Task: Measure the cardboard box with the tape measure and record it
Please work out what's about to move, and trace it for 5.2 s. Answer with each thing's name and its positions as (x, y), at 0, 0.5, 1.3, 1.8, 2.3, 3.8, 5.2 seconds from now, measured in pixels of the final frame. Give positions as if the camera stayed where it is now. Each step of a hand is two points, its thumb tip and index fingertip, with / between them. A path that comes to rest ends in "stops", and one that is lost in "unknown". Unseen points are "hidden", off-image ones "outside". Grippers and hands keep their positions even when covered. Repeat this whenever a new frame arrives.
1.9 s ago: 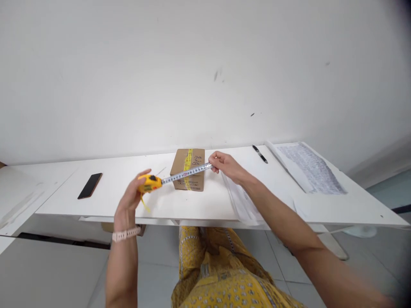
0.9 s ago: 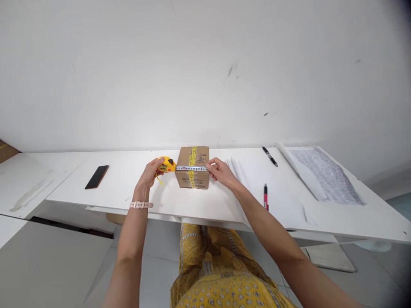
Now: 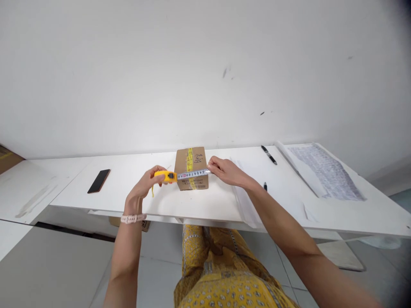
yellow tape measure: (166, 177) (164, 207) (185, 169) (188, 173) (191, 182) (232, 239) (244, 194)
small cardboard box with yellow tape: (191, 168) (192, 167) (189, 156) (190, 158) (188, 153) (189, 158) (189, 158)
red and black pen: (265, 187) (265, 187) (265, 187) (265, 187) (265, 187) (265, 187) (286, 189)
left hand: (167, 175)/(168, 172) (158, 206)/(169, 192) (184, 163)/(187, 162) (188, 168)/(190, 167) (196, 179)/(192, 173) (239, 256)/(240, 224) (256, 204)/(251, 188)
right hand: (207, 165)/(214, 170) (197, 181)/(192, 163) (191, 146)/(186, 140) (188, 145)/(185, 149) (188, 136)/(186, 141) (274, 192)/(263, 193) (278, 186)/(278, 187)

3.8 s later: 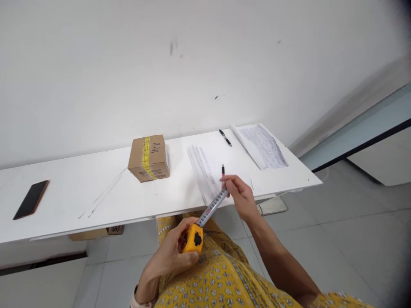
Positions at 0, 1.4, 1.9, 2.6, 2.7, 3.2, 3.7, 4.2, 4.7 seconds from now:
yellow tape measure: (192, 239) (205, 184) stops
red and black pen: (223, 174) (236, 175) (232, 178) stops
left hand: (199, 254)/(199, 220) (216, 191)/(210, 177) (214, 191)/(208, 178) stops
right hand: (225, 182)/(217, 184) (230, 173)/(230, 173) (218, 178)/(220, 180) (218, 179)/(225, 184) stops

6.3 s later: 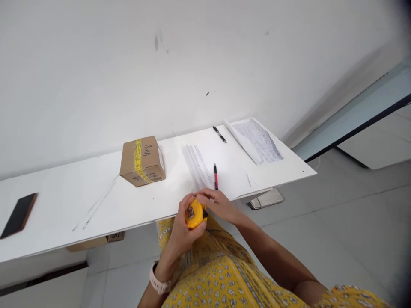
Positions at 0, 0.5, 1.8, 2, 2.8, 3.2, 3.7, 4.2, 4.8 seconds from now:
yellow tape measure: (196, 214) (162, 222) (144, 240) (147, 232) (85, 223) (99, 193) (106, 192) (105, 192) (102, 193)
left hand: (203, 222)/(192, 195) (171, 224)/(159, 200) (127, 234)/(143, 219) (130, 224)/(145, 214) (81, 219)/(98, 199) (97, 180)/(109, 176) (101, 181)/(117, 176) (103, 182)/(119, 175) (103, 187)/(118, 178)
right hand: (198, 195)/(191, 196) (167, 178)/(167, 180) (141, 154)/(143, 159) (142, 158)/(144, 163) (159, 172)/(169, 175) (159, 183)/(167, 187) (154, 185)/(166, 185) stops

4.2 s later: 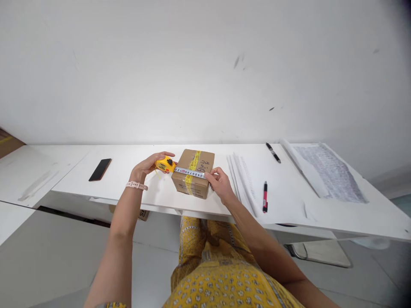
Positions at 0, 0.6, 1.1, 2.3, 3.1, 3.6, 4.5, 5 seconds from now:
yellow tape measure: (166, 165) (164, 165) (172, 218) (188, 171) (195, 181) (192, 187) (245, 230) (266, 164)
small cardboard box with yellow tape: (193, 173) (193, 173) (193, 173) (194, 155) (195, 153) (195, 154) stops
left hand: (167, 157)/(175, 157) (167, 161)/(175, 159) (168, 220)/(185, 204) (187, 163)/(190, 164) (195, 179)/(195, 171) (189, 183)/(193, 175) (251, 245)/(245, 200) (268, 172)/(273, 155)
right hand: (204, 173)/(212, 176) (205, 173)/(211, 178) (211, 175)/(206, 177) (202, 139)/(198, 132) (203, 137)/(192, 135) (203, 138)/(195, 132) (271, 214)/(262, 226) (295, 189)/(288, 189)

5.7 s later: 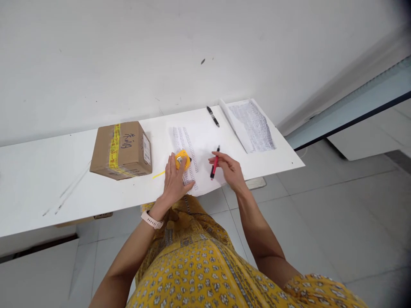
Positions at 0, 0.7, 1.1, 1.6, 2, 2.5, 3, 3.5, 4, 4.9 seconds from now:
red and black pen: (215, 163) (217, 173) (222, 169) (219, 170) stops
left hand: (192, 180)/(186, 157) (196, 186)/(199, 174) (205, 195)/(203, 184) stops
right hand: (218, 160)/(211, 154) (211, 165)/(205, 159) (207, 165)/(206, 173) (205, 166)/(207, 169) (202, 168)/(206, 173) stops

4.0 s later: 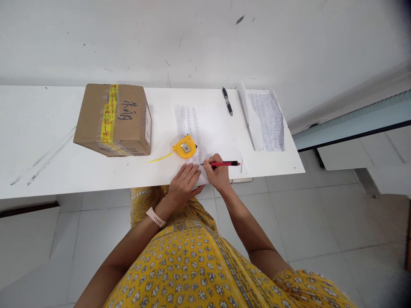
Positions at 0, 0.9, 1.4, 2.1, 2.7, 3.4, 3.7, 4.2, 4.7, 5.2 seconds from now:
yellow tape measure: (185, 147) (185, 147) (185, 147) (185, 147) (185, 147) (188, 162) (138, 193) (108, 182) (104, 200) (85, 199)
small cardboard box with yellow tape: (114, 120) (114, 120) (114, 120) (114, 120) (114, 120) (114, 120) (114, 120) (114, 120) (114, 120) (117, 131)
left hand: (202, 185)/(203, 172) (203, 184)/(201, 173) (203, 185)/(202, 173) (203, 185)/(202, 173) (205, 187)/(202, 174) (196, 179)/(180, 143) (142, 213)/(124, 171) (67, 202)/(106, 184) (74, 214)/(109, 192) (47, 218)/(84, 186)
right hand: (204, 161)/(210, 166) (206, 160)/(211, 166) (207, 160)/(211, 166) (207, 159)/(212, 165) (221, 155)/(220, 151) (210, 148)/(195, 146) (139, 167)/(147, 165) (106, 88)/(115, 89) (130, 119)/(125, 118) (113, 77)/(119, 85)

